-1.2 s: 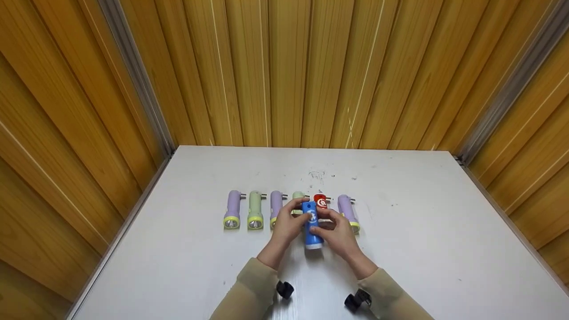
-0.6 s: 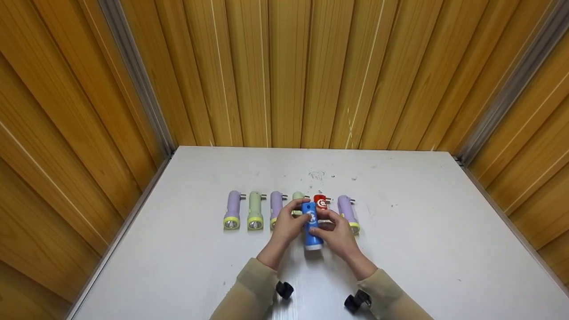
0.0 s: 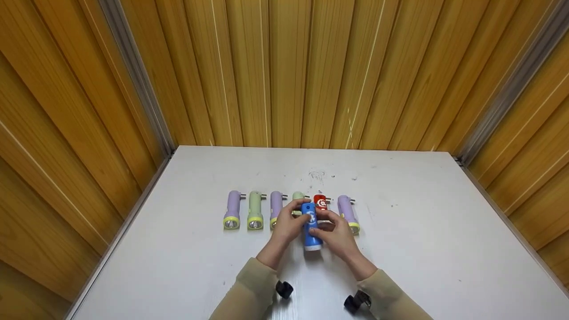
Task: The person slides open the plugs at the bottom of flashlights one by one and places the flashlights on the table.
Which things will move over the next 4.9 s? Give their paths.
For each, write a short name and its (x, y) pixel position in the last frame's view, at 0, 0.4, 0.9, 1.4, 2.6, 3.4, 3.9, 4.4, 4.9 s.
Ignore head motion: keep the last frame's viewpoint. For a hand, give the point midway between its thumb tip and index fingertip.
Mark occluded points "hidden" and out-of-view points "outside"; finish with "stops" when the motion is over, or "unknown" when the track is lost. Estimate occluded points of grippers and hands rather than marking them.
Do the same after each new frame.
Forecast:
blue flashlight: (310, 227) (310, 227) (310, 227) (310, 227) (313, 222) (327, 209) (329, 209) (346, 209) (364, 205)
left hand: (315, 211) (314, 211) (315, 212) (315, 212) (312, 207) (328, 217) (331, 218) (348, 216) (366, 212)
right hand: (317, 223) (316, 223) (316, 224) (316, 224) (320, 218) (335, 207) (337, 206) (353, 205) (372, 201)

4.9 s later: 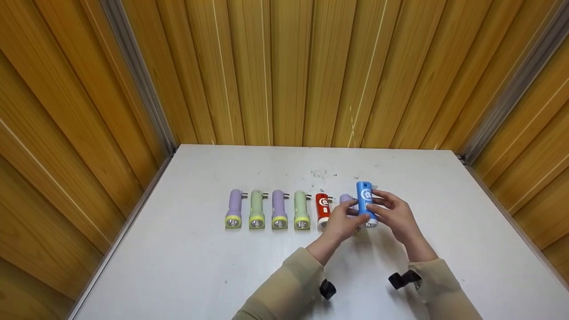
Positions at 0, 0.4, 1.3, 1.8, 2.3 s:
blue flashlight: (366, 204) (375, 203) (378, 212) (375, 214) hidden
left hand: (369, 211) (378, 213) (388, 233) (387, 237) unknown
right hand: (374, 200) (383, 199) (384, 207) (382, 210) unknown

